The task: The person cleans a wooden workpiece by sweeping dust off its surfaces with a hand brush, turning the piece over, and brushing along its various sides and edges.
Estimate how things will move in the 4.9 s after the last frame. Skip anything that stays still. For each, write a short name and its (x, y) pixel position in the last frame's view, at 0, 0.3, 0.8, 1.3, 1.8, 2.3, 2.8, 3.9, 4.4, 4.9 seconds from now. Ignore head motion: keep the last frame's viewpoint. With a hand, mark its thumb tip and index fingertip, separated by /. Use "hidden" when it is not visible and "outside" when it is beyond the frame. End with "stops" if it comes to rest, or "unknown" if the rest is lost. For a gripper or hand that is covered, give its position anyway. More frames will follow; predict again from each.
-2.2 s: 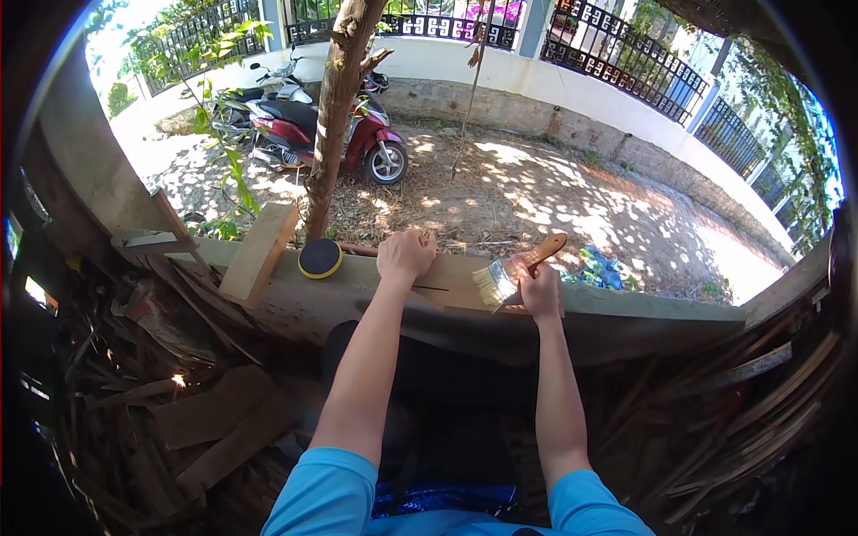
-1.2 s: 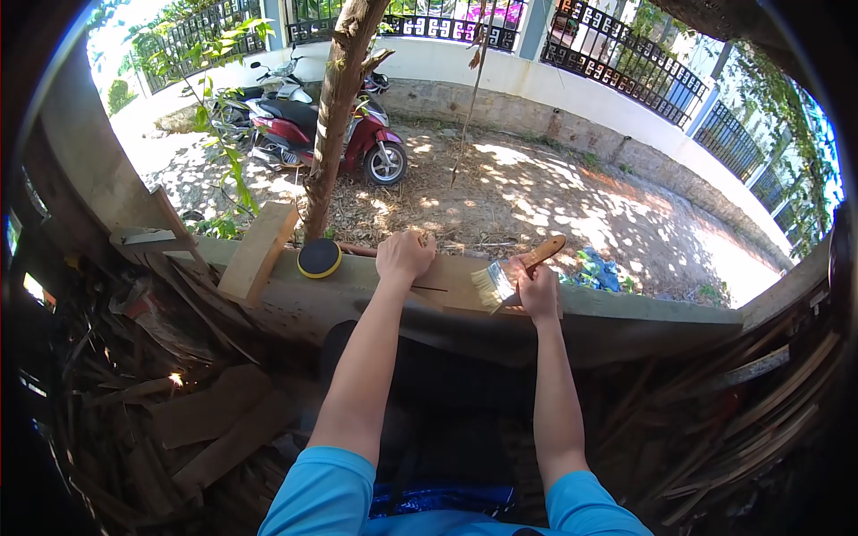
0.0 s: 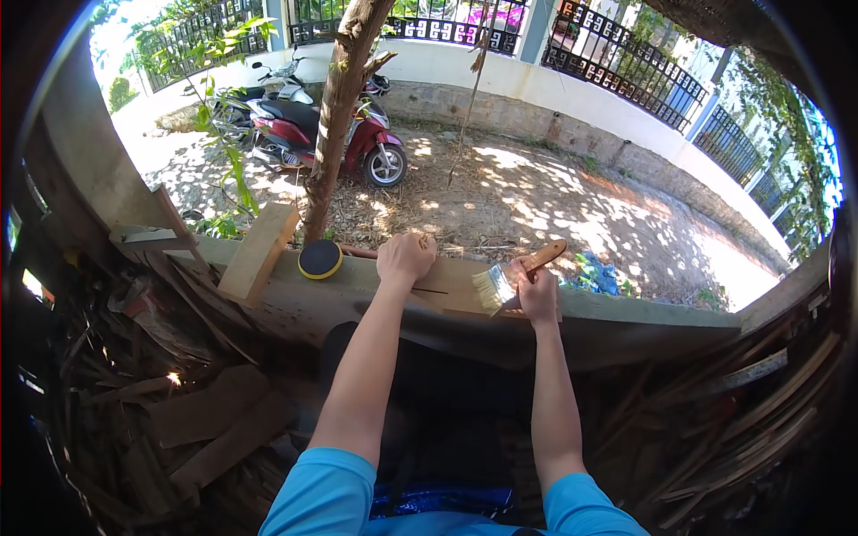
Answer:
wooden-handled paintbrush: (517, 272) (519, 273) (519, 273) (519, 272) (520, 273) (520, 273) (519, 273) (585, 279) (579, 290) (582, 286)
right hand: (514, 263)/(514, 267) (516, 261)/(514, 263) (516, 261)/(514, 263) (515, 262)/(514, 265) (517, 262)/(515, 266) (516, 262)/(515, 265) (516, 263)/(515, 267) (581, 273)/(583, 277) (571, 276)/(571, 285) (574, 270)/(573, 277)

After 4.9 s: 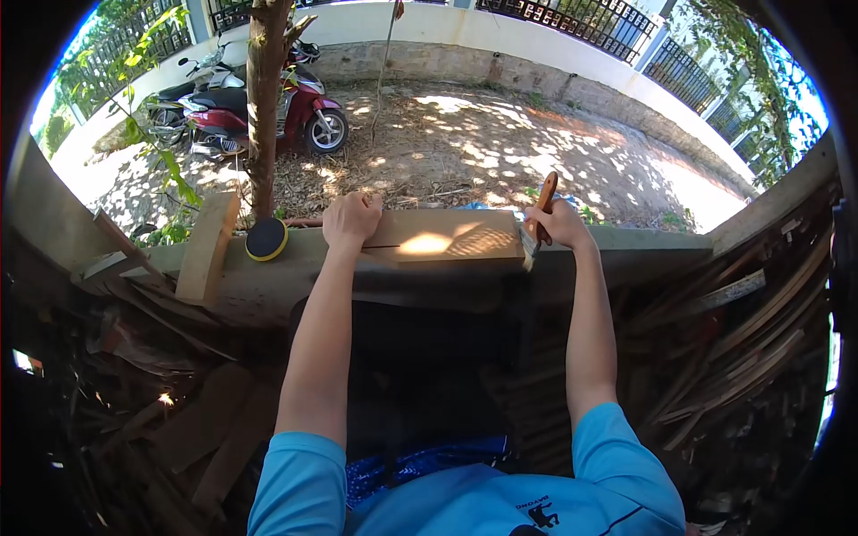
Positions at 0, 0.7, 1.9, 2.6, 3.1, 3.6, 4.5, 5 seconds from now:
right hand: (528, 204)/(529, 211) (541, 208)/(538, 218) (537, 201)/(537, 209) (540, 196)/(541, 206) (538, 196)/(538, 207) (547, 203)/(547, 220) (544, 198)/(542, 215) (546, 199)/(536, 209)

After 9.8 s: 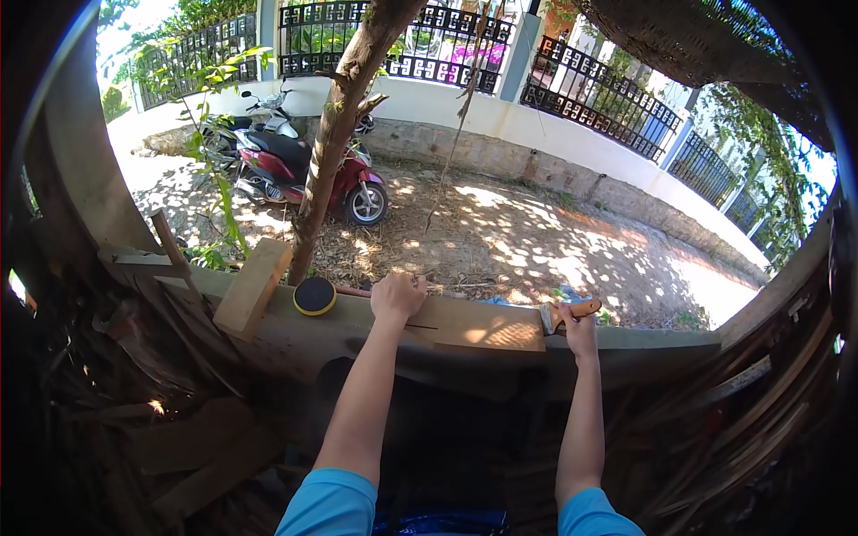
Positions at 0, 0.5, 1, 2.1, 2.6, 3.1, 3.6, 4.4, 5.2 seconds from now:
wooden-handled paintbrush: (564, 314) (564, 312) (569, 310) (570, 330) (580, 341) (570, 345) (536, 302) (527, 311) (527, 311)
right hand: (563, 304)/(559, 307) (563, 300)/(560, 306) (575, 297)/(569, 299) (572, 319)/(567, 327) (591, 327)/(581, 332) (576, 328)/(568, 340) (547, 291)/(535, 297) (533, 298)/(524, 303) (534, 299)/(525, 304)

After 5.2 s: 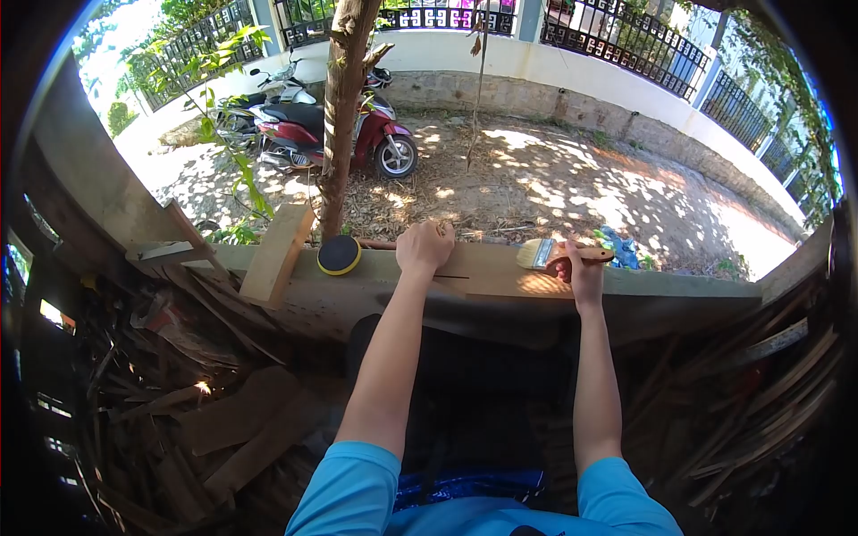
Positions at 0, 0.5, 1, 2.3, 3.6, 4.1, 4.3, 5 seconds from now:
wooden-handled paintbrush: (563, 255) (563, 255) (564, 254) (563, 254) (525, 249) (523, 252) (532, 249) (424, 237)
left hand: (450, 228)/(437, 240) (451, 227)/(437, 241) (451, 228)/(436, 240) (448, 228)/(435, 237) (451, 228)/(435, 239) (484, 241)/(468, 228) (514, 272)/(511, 229) (435, 244)/(423, 238)
right hand: (569, 241)/(560, 246) (569, 242)/(560, 247) (570, 241)/(560, 245) (569, 241)/(561, 246) (530, 236)/(526, 241) (528, 235)/(522, 246) (528, 234)/(524, 245) (542, 223)/(535, 220)

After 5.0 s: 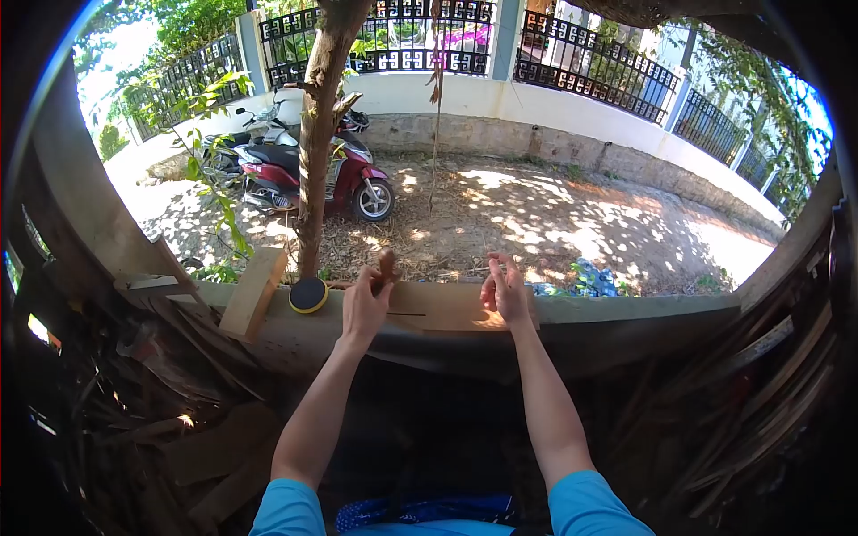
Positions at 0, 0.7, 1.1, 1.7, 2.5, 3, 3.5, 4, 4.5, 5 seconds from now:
wooden-handled paintbrush: (381, 277) (371, 284) (394, 270) (400, 294) (384, 285) (384, 301) (365, 279) (383, 264) (408, 273) (394, 267)
left hand: (391, 284)/(379, 279) (373, 286)/(368, 274) (394, 284)/(393, 266) (402, 310)/(406, 301) (386, 299)/(392, 287) (378, 318)/(390, 308) (371, 284)/(367, 279) (386, 278)/(384, 270) (412, 282)/(411, 276) (396, 268)/(389, 264)
right hand: (490, 260)/(486, 257) (485, 266)/(485, 258) (482, 269)/(481, 268) (482, 269)/(480, 274) (483, 269)/(478, 276) (484, 269)/(479, 276) (483, 268)/(478, 277) (484, 268)/(478, 277) (484, 268)/(479, 281) (394, 315)/(425, 316)

